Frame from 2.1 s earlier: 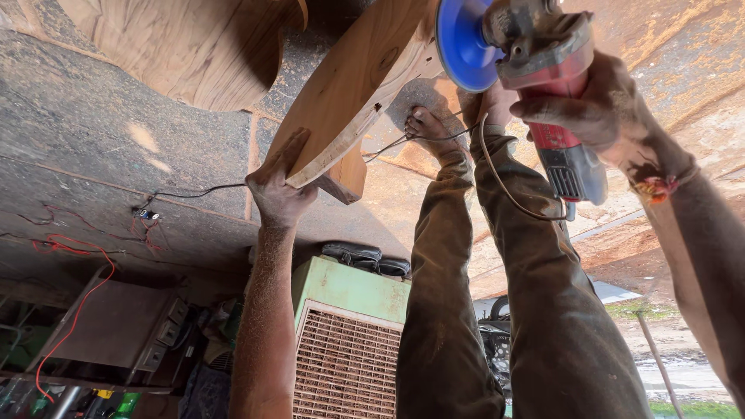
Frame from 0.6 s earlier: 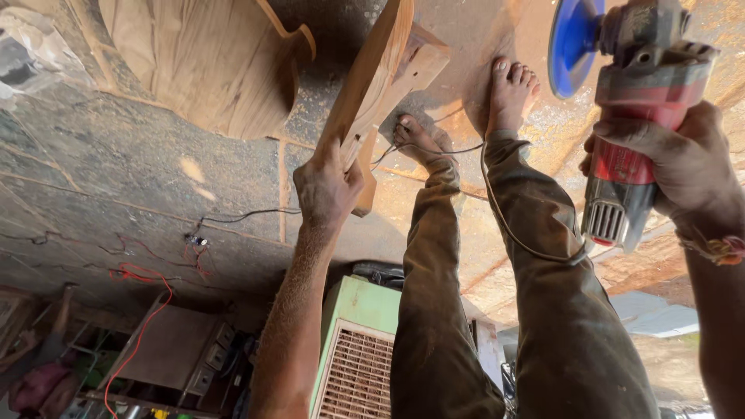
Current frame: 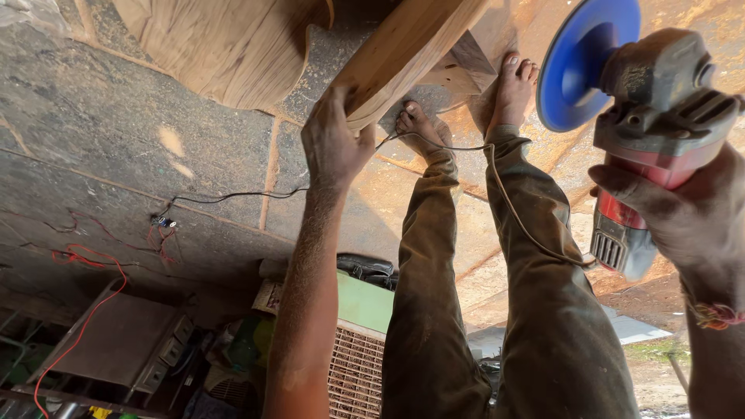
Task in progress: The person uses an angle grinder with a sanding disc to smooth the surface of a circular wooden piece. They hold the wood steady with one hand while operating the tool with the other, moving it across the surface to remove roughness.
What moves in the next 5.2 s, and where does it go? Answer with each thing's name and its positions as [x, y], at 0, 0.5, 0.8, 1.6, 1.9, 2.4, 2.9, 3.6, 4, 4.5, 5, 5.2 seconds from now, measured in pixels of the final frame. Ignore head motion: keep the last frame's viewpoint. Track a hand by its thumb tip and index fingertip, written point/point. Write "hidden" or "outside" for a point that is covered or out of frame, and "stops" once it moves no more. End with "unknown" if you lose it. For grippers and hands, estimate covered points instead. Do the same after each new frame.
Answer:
red angle grinder with blue sanding disc: [650, 145] [476, 173] [499, 140] [461, 161] [532, 110] [512, 136] [550, 97] [520, 131] [562, 63] [511, 139] [526, 151] [492, 151]
round pale wooden piece with legs: [407, 49] [374, 87] [366, 84] [379, 55] [374, 65] [387, 56] [392, 57] [399, 44] [397, 47] [392, 54] [390, 55] [380, 60]
left hand: [360, 117]/[340, 89] [373, 123]/[359, 89] [369, 126]/[354, 90] [364, 128]/[351, 93] [367, 124]/[354, 91] [366, 130]/[353, 96] [366, 133]/[353, 102] [363, 131]/[351, 103] [365, 136]/[351, 105] [363, 140]/[353, 108] [364, 130]/[352, 97] [366, 128]/[354, 95]
right hand: [602, 176]/[620, 150] [466, 202]/[496, 155] [476, 175]/[508, 123] [465, 196]/[492, 151] [503, 137]/[533, 90] [488, 174]/[519, 125] [513, 129]/[537, 82] [497, 165]/[516, 125] [542, 93]/[532, 86] [485, 172]/[506, 135] [487, 182]/[529, 128] [475, 182]/[507, 133]

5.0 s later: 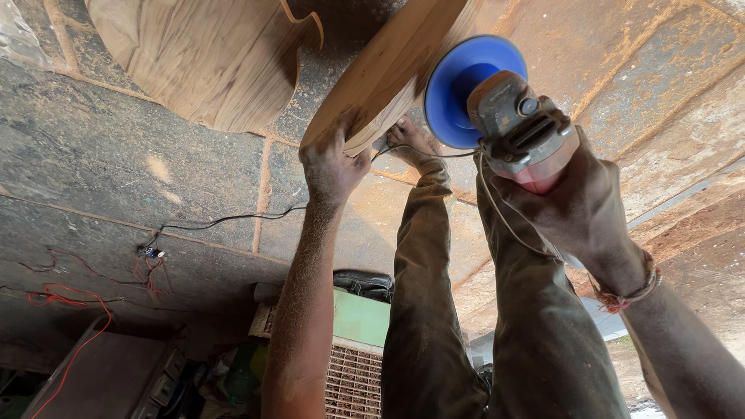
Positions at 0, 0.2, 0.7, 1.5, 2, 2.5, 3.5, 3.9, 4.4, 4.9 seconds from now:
red angle grinder with blue sanding disc: [530, 151] [496, 152] [610, 152] [701, 199] [686, 190] [670, 199] [650, 212] [674, 224] [640, 158] [542, 143]
round pale wooden piece with legs: [390, 64] [380, 69] [390, 77] [425, 58] [431, 38] [431, 117] stops
black power cord: [396, 147] [396, 147] [396, 147] [396, 147] [396, 147] [396, 147] [393, 207] [349, 248] [318, 258] [318, 258]
left hand: [363, 140]/[350, 108] [365, 137]/[352, 106] [387, 150]/[322, 112] [434, 129]/[422, 120] [415, 88]/[407, 83] [469, 155]/[460, 141] [425, 251]/[398, 253] [422, 268]/[406, 243] [554, 268]/[558, 203] [519, 229]/[518, 199]
right hand: [493, 184]/[531, 129] [480, 184]/[510, 134] [571, 179]/[593, 152] [661, 215]/[686, 195] [644, 204]/[657, 191] [630, 206]/[637, 191] [592, 240]/[608, 198] [615, 240]/[624, 215] [587, 193]/[604, 163] [503, 177]/[521, 145]

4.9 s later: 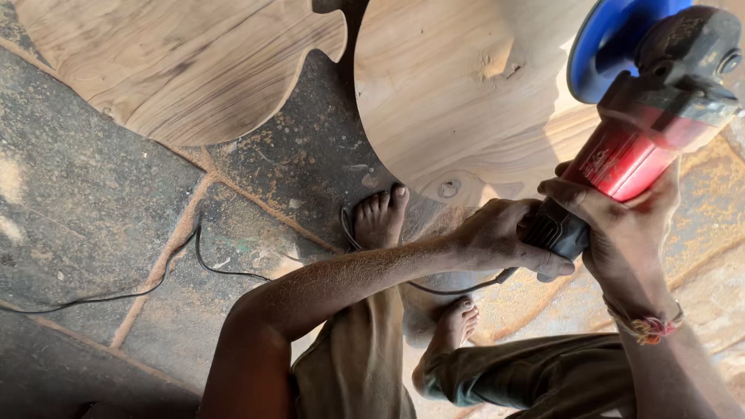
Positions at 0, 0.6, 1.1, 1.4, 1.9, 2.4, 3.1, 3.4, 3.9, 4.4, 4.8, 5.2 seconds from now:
red angle grinder with blue sanding disc: [634, 140] [471, 139] [429, 131] [453, 158] [457, 161] [446, 93] [453, 90] [518, 90] [476, 90] [389, 85] [413, 70] [453, 76]
apple-shaped wooden piece with dark grain: [175, 58] [175, 58] [175, 58] [175, 58] [175, 58] [175, 58] [175, 58] [178, 65] [98, 50] [113, 97] stops
left hand: [563, 272]/[552, 233] [503, 189]/[509, 172] [454, 168]/[464, 152] [481, 195]/[492, 178] [484, 208]/[481, 181] [475, 137]/[492, 128] [428, 131]/[443, 118] [221, 112]/[240, 105] [61, 103]/[72, 85] [414, 114]/[447, 100] [438, 106]/[465, 98] [475, 117]/[493, 116]
right hand: [566, 180]/[601, 138] [458, 196]/[475, 162] [419, 194]/[439, 142] [441, 210]/[463, 173] [439, 214]/[454, 191] [441, 159]/[461, 115] [447, 151]/[466, 104] [481, 147]/[516, 103] [450, 148]/[481, 107] [391, 131]/[399, 88] [414, 120]/[429, 82] [450, 126]/[465, 88]

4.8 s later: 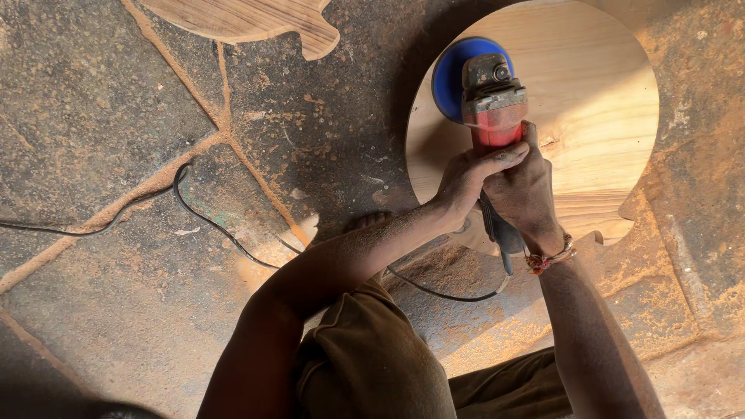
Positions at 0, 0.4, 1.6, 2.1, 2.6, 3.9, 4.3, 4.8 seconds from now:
red angle grinder with blue sanding disc: [495, 122] [519, 139] [527, 226] [469, 157] [537, 173] [597, 148] [625, 87] [692, 163]
left hand: [515, 155]/[516, 161] [536, 174]/[529, 183] [540, 264]/[532, 263] [489, 193]/[494, 193] [549, 210]/[545, 209] [609, 187]/[590, 189] [645, 125]/[629, 127] [708, 204]/[667, 209]
right hand: [483, 160]/[506, 135] [504, 177]/[526, 152] [502, 254]/[527, 247] [460, 200]/[484, 177] [510, 205]/[536, 191] [565, 180]/[588, 170] [595, 126]/[629, 110] [648, 196]/[673, 175]

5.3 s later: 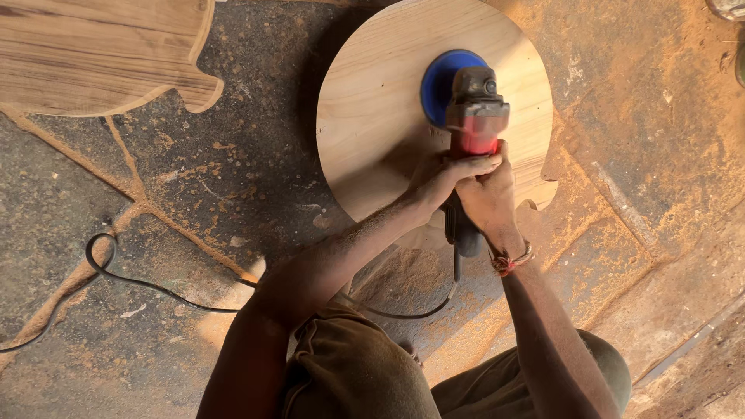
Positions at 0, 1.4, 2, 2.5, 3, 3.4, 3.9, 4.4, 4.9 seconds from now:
red angle grinder with blue sanding disc: [476, 126] [360, 143] [434, 204] [372, 193] [428, 159] [373, 137] [418, 128] [382, 109] [407, 132]
left hand: [493, 163]/[487, 165] [385, 169]/[393, 162] [451, 239]/[453, 228] [395, 220]/[403, 210] [441, 197]/[446, 194] [394, 169]/[403, 163] [430, 163]/[433, 168] [404, 135]/[415, 133] [429, 159]/[435, 160]
right hand: [458, 168]/[472, 142] [359, 189]/[378, 159] [426, 239]/[442, 224] [376, 224]/[389, 202] [412, 195]/[426, 181] [374, 178]/[389, 154] [399, 164]/[417, 150] [384, 148]/[398, 126] [396, 165]/[414, 147]

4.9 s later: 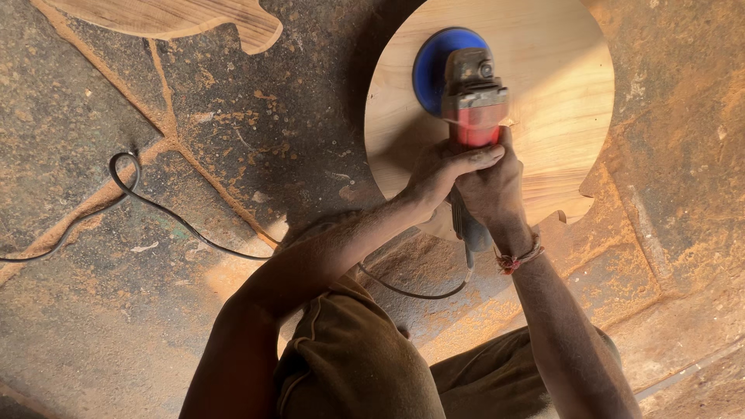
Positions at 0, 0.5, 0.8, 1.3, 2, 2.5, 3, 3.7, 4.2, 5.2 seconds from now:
red angle grinder with blue sanding disc: [475, 119] [480, 67] [537, 73] [503, 62] [447, 81] [545, 40] [421, 125] [491, 222] [453, 150] [473, 113]
left hand: [498, 153]/[495, 154] [505, 102]/[494, 101] [546, 120]/[525, 121] [532, 95]/[520, 96] [489, 113]/[490, 109] [567, 77]/[547, 91] [445, 158]/[447, 154] [499, 262]/[490, 249] [472, 184]/[473, 175] [492, 149]/[484, 138]
right hand: [454, 152]/[477, 136] [471, 109]/[492, 92] [503, 108]/[529, 101] [496, 105]/[515, 86] [462, 134]/[482, 106] [521, 83]/[547, 71] [412, 178]/[441, 147] [459, 242]/[482, 239] [441, 187]/[465, 169] [464, 153]/[487, 138]

